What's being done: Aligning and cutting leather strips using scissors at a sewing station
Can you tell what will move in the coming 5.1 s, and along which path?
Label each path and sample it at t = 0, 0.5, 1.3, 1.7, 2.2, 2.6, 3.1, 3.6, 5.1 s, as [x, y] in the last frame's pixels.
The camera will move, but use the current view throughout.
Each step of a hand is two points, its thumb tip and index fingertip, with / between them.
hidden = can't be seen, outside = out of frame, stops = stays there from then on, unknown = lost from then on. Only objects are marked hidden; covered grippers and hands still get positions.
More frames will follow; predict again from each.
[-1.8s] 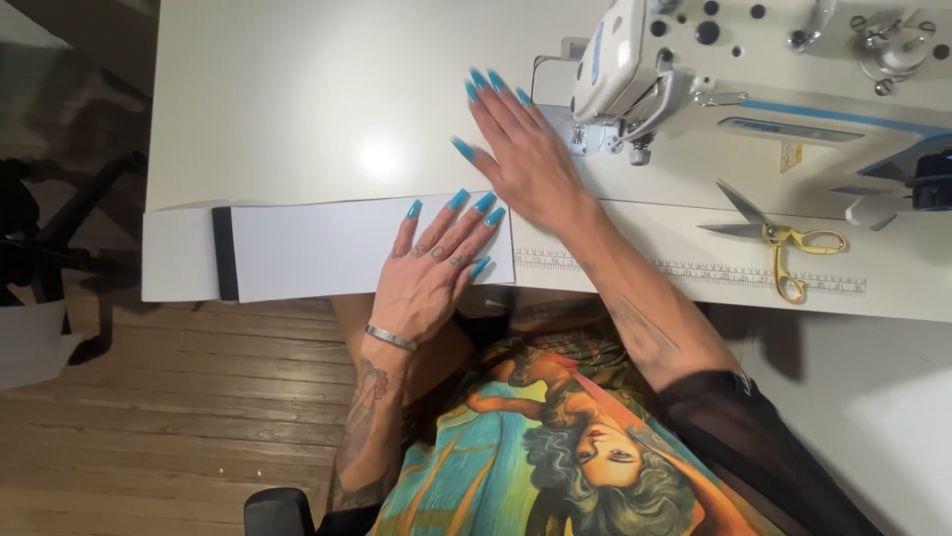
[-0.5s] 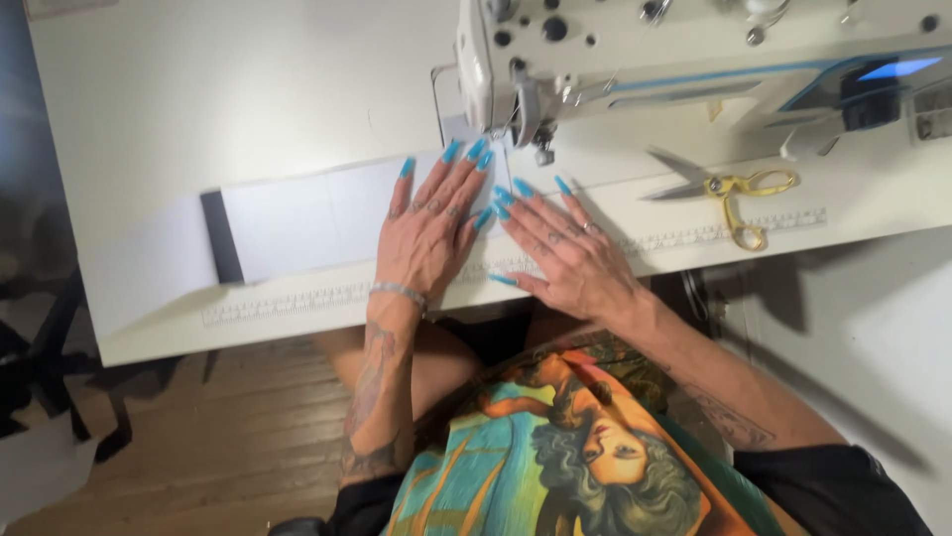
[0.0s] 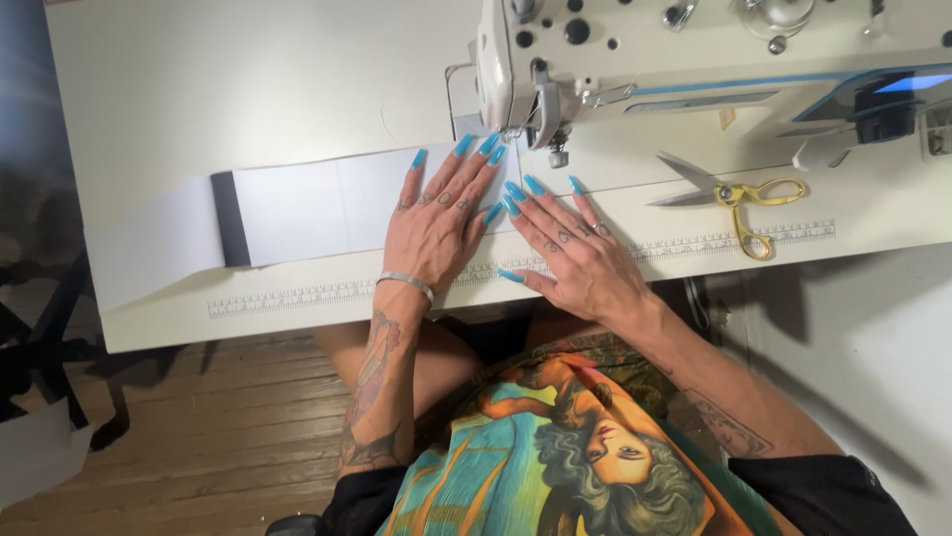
white and black leather strip: [315, 208] [311, 224] [308, 258] [305, 274] [309, 260] [303, 226] [300, 196] [293, 161] [291, 206]
left hand: [490, 212]/[494, 161] [488, 218]/[488, 169] [480, 249]/[487, 204] [484, 259]/[490, 209] [477, 242]/[489, 197] [466, 216]/[485, 172] [471, 182]/[481, 140] [461, 149]/[476, 107] [462, 130]/[380, 54]
right hand: [510, 281]/[508, 214] [505, 327]/[503, 251] [513, 331]/[528, 266] [511, 328]/[510, 275] [511, 321]/[511, 270] [511, 328]/[514, 272] [508, 336]/[517, 287] [508, 334]/[519, 281] [739, 304]/[748, 259]

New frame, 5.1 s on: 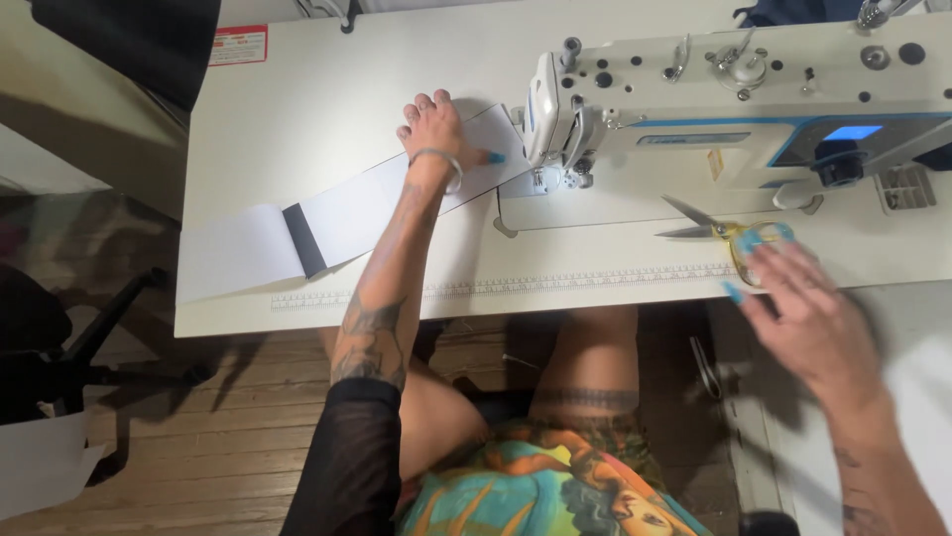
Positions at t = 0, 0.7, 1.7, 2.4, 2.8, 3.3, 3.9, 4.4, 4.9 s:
white and black leather strip: [354, 213] [419, 246] [428, 308] [431, 304] [436, 303] [436, 325] [462, 325] [491, 361] [502, 376]
gold-handled scissors: [721, 229] [728, 223] [703, 260] [501, 300] [498, 291] [565, 246] [561, 235] stops
left hand: [500, 161]/[442, 101] [482, 157]/[455, 166] [418, 299]/[425, 316] [421, 295]/[422, 301] [424, 295]/[430, 305] [417, 320]/[423, 317] [459, 325]/[465, 331] [490, 348]/[493, 348] [518, 351]/[468, 368]
right hand: [737, 295]/[741, 255] [789, 271]/[787, 225] [710, 304]/[719, 291] [501, 325]/[515, 337] [496, 314]/[512, 326] [581, 284]/[590, 269] [506, 331]/[509, 298] [517, 267]/[525, 288] [614, 266]/[623, 242]

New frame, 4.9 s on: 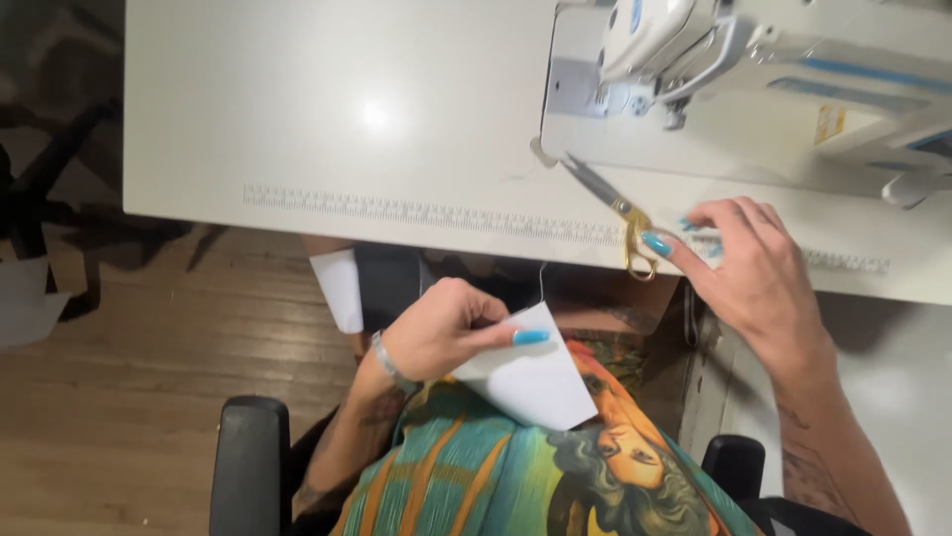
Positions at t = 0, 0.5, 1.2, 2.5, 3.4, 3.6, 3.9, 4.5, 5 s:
white and black leather strip: [509, 362] [512, 376] [513, 377] [497, 386] [501, 357] [503, 338] [527, 333] [487, 385] [548, 293]
gold-handled scissors: [628, 211] [629, 199] [655, 218] [605, 317] [796, 243] [803, 198] [817, 189] stops
left hand: [532, 336]/[471, 344] [531, 351]/[517, 359] [528, 388]/[538, 272] [523, 383]/[574, 284] [513, 335]/[506, 350] [492, 302]/[483, 328] [497, 294]/[512, 311] [518, 510]/[472, 478] [457, 297]/[459, 263]
right hand: [668, 248]/[687, 221] [672, 262]/[686, 231] [713, 253]/[718, 233] [651, 349]/[653, 321] [820, 286]/[828, 263] [854, 244]/[859, 215] [551, 429]/[522, 429] [574, 496]/[544, 474] [783, 250]/[743, 248]

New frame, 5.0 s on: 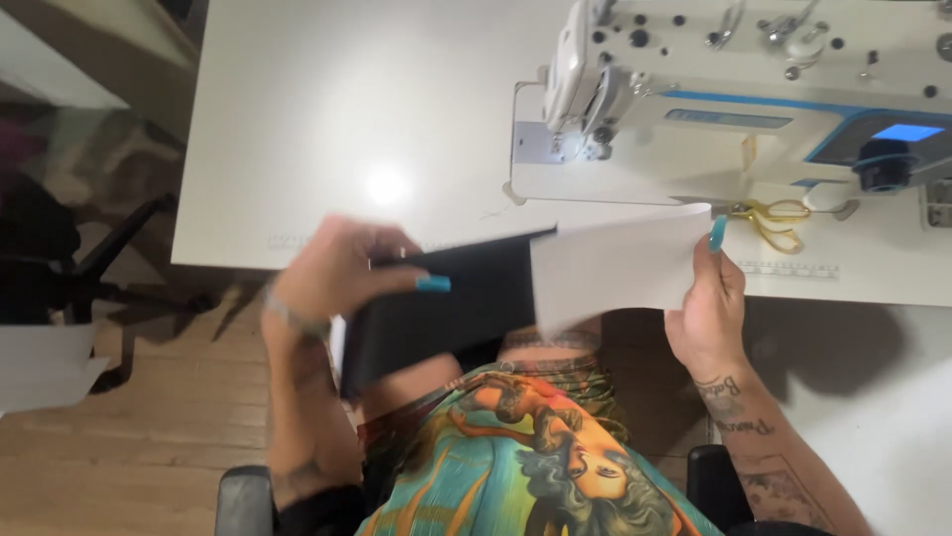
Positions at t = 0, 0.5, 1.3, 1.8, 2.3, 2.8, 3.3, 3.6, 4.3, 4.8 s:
white and black leather strip: [506, 287] [503, 208] [455, 210] [475, 204] [519, 218] [525, 207] [535, 191] [538, 190] [538, 182] [537, 177]
left hand: [423, 284]/[424, 257] [419, 159]/[432, 105] [445, 231]/[458, 181] [485, 257]/[505, 202] [514, 275]/[543, 229] [484, 246]/[512, 211] [517, 228]/[531, 186] [515, 226]/[540, 191] [506, 206]/[529, 163] [505, 201]/[525, 154]
right hand: [705, 242]/[674, 245] [693, 220]/[731, 205] [547, 258]/[567, 196] [649, 237]/[645, 243] [554, 275]/[558, 229] [588, 256]/[572, 208] [565, 220]/[576, 189] [578, 227]/[555, 203] [599, 213]/[575, 192] [599, 209]/[576, 191]

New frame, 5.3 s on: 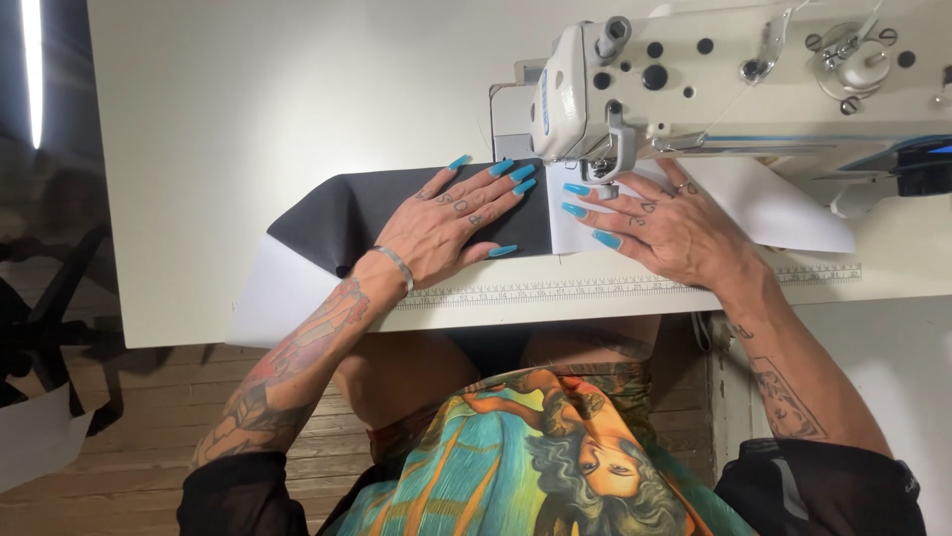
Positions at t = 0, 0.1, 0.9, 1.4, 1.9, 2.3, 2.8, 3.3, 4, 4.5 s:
white and black leather strip: [535, 210] [536, 209] [537, 212] [534, 230] [535, 246] [530, 247] [531, 236] [525, 208] [511, 161] [502, 133]
left hand: [502, 248]/[523, 190] [503, 248]/[523, 191] [503, 247]/[522, 194] [493, 252]/[518, 211] [503, 262]/[509, 218] [497, 267]/[491, 214] [493, 255]/[492, 204] [487, 226]/[486, 176] [484, 177]/[481, 128] [474, 147]/[474, 105]
right hand: [609, 241]/[579, 217] [609, 241]/[578, 216] [612, 245]/[588, 218] [629, 259]/[610, 236] [628, 273]/[614, 249] [627, 276]/[613, 252] [629, 267]/[612, 240] [630, 236]/[611, 211] [619, 192]/[616, 169] [617, 172]/[624, 159]

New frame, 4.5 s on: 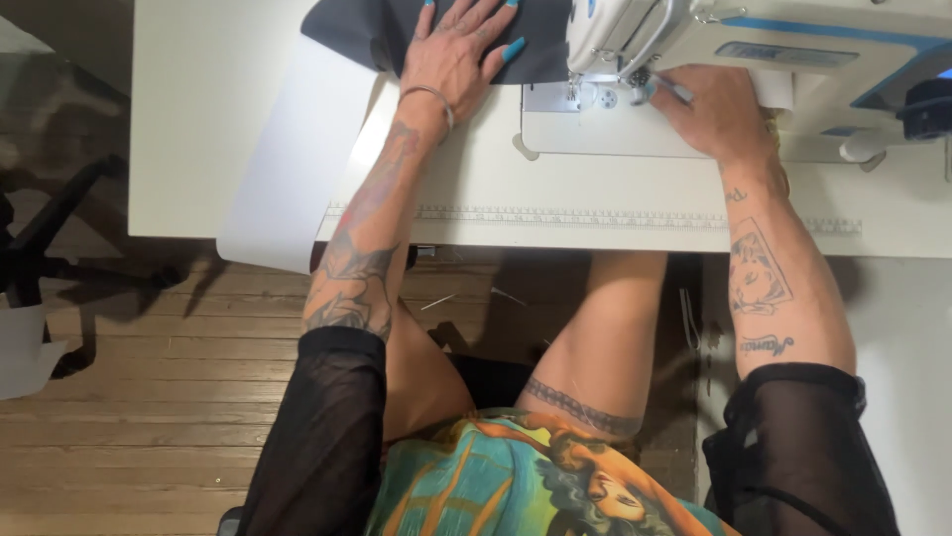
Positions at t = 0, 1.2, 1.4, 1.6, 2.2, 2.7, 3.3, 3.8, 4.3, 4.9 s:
white and black leather strip: [538, 42] [503, 41] [510, 58] [498, 82] [437, 114] [419, 172] [423, 170] [424, 166] [437, 188] [396, 164]
gold-handled scissors: [765, 164] [765, 164] [765, 164] [755, 140] [755, 171] [632, 276] [502, 207] [499, 196] [552, 160] [451, 186]
left hand: [511, 51]/[515, 8] [538, 20]/outside [556, 28]/outside [559, 35]/outside [397, 60]/[376, 97] [388, 156]/[367, 163] [393, 173]/[389, 171] [392, 166]/[390, 165] [401, 197]/[407, 197] [317, 160]/[329, 159]
right hand: [647, 90]/[652, 86] [802, 181]/[803, 159] [804, 211]/[825, 178] [782, 193]/[807, 162] [771, 208]/[790, 196] [645, 283]/[639, 283] [482, 183]/[489, 225] [475, 173]/[489, 212] [476, 167]/[491, 154] [434, 181]/[438, 135]

